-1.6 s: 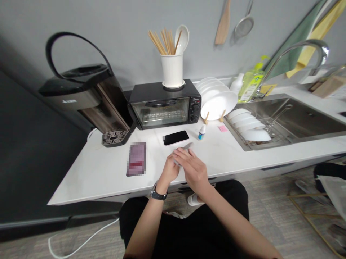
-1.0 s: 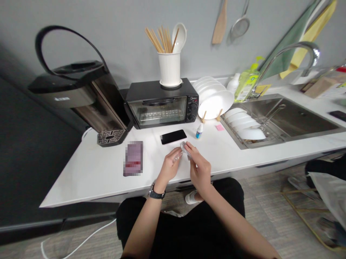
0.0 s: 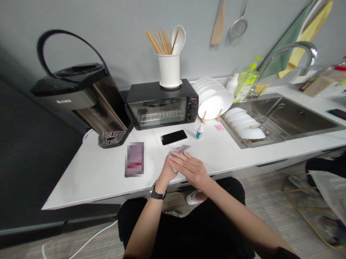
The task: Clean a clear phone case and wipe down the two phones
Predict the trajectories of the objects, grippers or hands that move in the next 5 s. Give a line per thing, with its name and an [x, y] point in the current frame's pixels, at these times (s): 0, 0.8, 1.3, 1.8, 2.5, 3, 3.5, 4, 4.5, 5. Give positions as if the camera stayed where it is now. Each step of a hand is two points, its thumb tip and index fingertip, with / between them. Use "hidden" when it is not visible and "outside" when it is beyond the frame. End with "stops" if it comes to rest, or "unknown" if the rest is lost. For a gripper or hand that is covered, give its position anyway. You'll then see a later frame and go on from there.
small gray cleaning cloth: [176, 158] [178, 155] [191, 152] [179, 156] [180, 154] [187, 151] [177, 157] [190, 150] [186, 152] [184, 154]
right hand: [181, 169]/[169, 162] [184, 163]/[175, 156] [195, 156]/[192, 145] [185, 165]/[174, 160] [186, 160]/[178, 151] [194, 157]/[187, 149] [183, 165]/[171, 157] [195, 156]/[188, 144] [192, 158]/[181, 152] [189, 160]/[182, 148]

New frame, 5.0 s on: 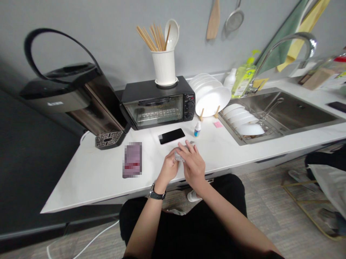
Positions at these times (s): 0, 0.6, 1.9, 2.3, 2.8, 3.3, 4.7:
clear phone case: [180, 153] [181, 153] [181, 157] stops
small gray cleaning cloth: [181, 154] [188, 149] [194, 149] [169, 164] [171, 165] [194, 154] [167, 169]
left hand: [181, 156]/[186, 151] [182, 155]/[188, 150] [172, 164]/[175, 162] [169, 165]/[173, 168] [168, 167]/[174, 169] [172, 165]/[177, 163] [167, 167]/[171, 173]
right hand: [186, 159]/[178, 148] [193, 155]/[187, 143] [198, 152]/[192, 146] [178, 168]/[166, 164] [179, 169]/[165, 164] [198, 159]/[188, 153] [174, 173]/[161, 173]

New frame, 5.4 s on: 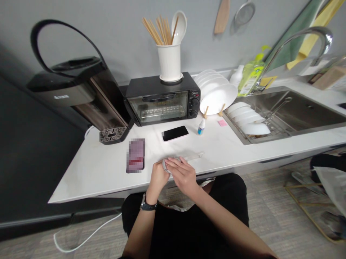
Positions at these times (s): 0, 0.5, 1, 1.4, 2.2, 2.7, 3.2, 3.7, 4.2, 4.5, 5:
small gray cleaning cloth: [167, 165] [197, 149] [173, 165] [191, 152] [191, 153] [185, 158] [176, 160] [199, 151] [171, 165] [196, 150] [172, 165]
left hand: [169, 164]/[173, 170] [176, 161]/[179, 161] [172, 164]/[175, 168] [176, 162]/[179, 162] [176, 162]/[179, 164] [175, 162]/[178, 165] [173, 163]/[175, 168] [177, 162]/[181, 162] [171, 164]/[175, 171] [177, 161]/[181, 161] [172, 163]/[176, 170]
right hand: [175, 168]/[164, 165] [201, 155]/[193, 147] [182, 168]/[170, 165] [195, 159]/[187, 151] [195, 160]/[188, 152] [191, 162]/[182, 157] [182, 165]/[170, 161] [203, 157]/[194, 154] [177, 169]/[164, 170] [201, 156]/[191, 155] [178, 168]/[167, 169]

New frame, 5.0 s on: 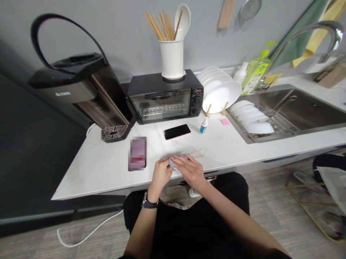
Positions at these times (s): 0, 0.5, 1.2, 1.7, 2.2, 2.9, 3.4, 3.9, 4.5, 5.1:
clear phone case: [187, 157] [185, 157] [186, 155] [189, 153] stops
small gray cleaning cloth: [174, 163] [192, 151] [202, 148] [196, 145] [196, 147] [192, 148] [192, 144] [196, 145] [197, 147] [192, 152]
left hand: [174, 162]/[178, 169] [178, 160]/[181, 160] [178, 159]/[179, 159] [185, 154]/[190, 151] [184, 154]/[194, 150] [183, 153]/[190, 154] [182, 151]/[189, 152] [183, 152]/[191, 148] [184, 155]/[195, 152] [184, 158]/[194, 159]
right hand: [180, 166]/[169, 168] [197, 159]/[186, 157] [206, 152]/[198, 150] [200, 153]/[193, 147] [200, 153]/[190, 148] [197, 156]/[185, 151] [197, 153]/[185, 149] [200, 153]/[190, 146] [201, 155]/[190, 149] [199, 159]/[188, 153]

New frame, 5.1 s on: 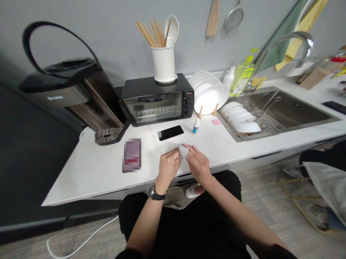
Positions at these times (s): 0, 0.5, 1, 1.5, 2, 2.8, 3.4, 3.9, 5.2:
clear phone case: [182, 152] [182, 152] [181, 151] [181, 150] [174, 154] [177, 154] stops
small gray cleaning cloth: [183, 151] [182, 153] [181, 153] [178, 155] [192, 147] [192, 148] [198, 144] [182, 148] [180, 149]
left hand: [176, 157]/[186, 158] [176, 159]/[184, 160] [175, 159]/[184, 161] [175, 158]/[183, 163] [175, 154]/[178, 154] unknown
right hand: [190, 158]/[179, 152] [189, 160]/[178, 155] [188, 160]/[177, 156] [186, 160]/[174, 158] [195, 153]/[186, 149] [191, 153]/[187, 148] [196, 142]/[194, 140] [180, 149]/[176, 146] [174, 156]/[173, 146]

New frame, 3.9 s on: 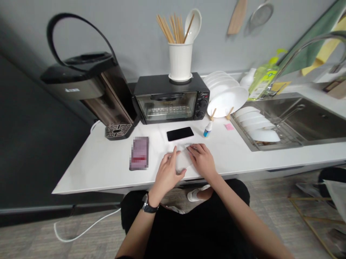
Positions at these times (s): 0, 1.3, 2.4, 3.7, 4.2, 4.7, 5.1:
small gray cleaning cloth: [191, 150] [189, 150] [188, 158] [194, 157] [194, 147] [179, 158] [195, 155]
left hand: [184, 168]/[181, 144] [182, 166]/[174, 142] [183, 167]/[175, 144] [181, 167]/[177, 145] [181, 167]/[176, 144] [171, 167]/[175, 146] [181, 164]/[177, 146]
right hand: [190, 150]/[185, 146] [183, 156]/[182, 146] [194, 165]/[184, 162] [194, 166]/[188, 152] [190, 151]/[189, 139] [174, 173]/[166, 161] [192, 167]/[188, 154]

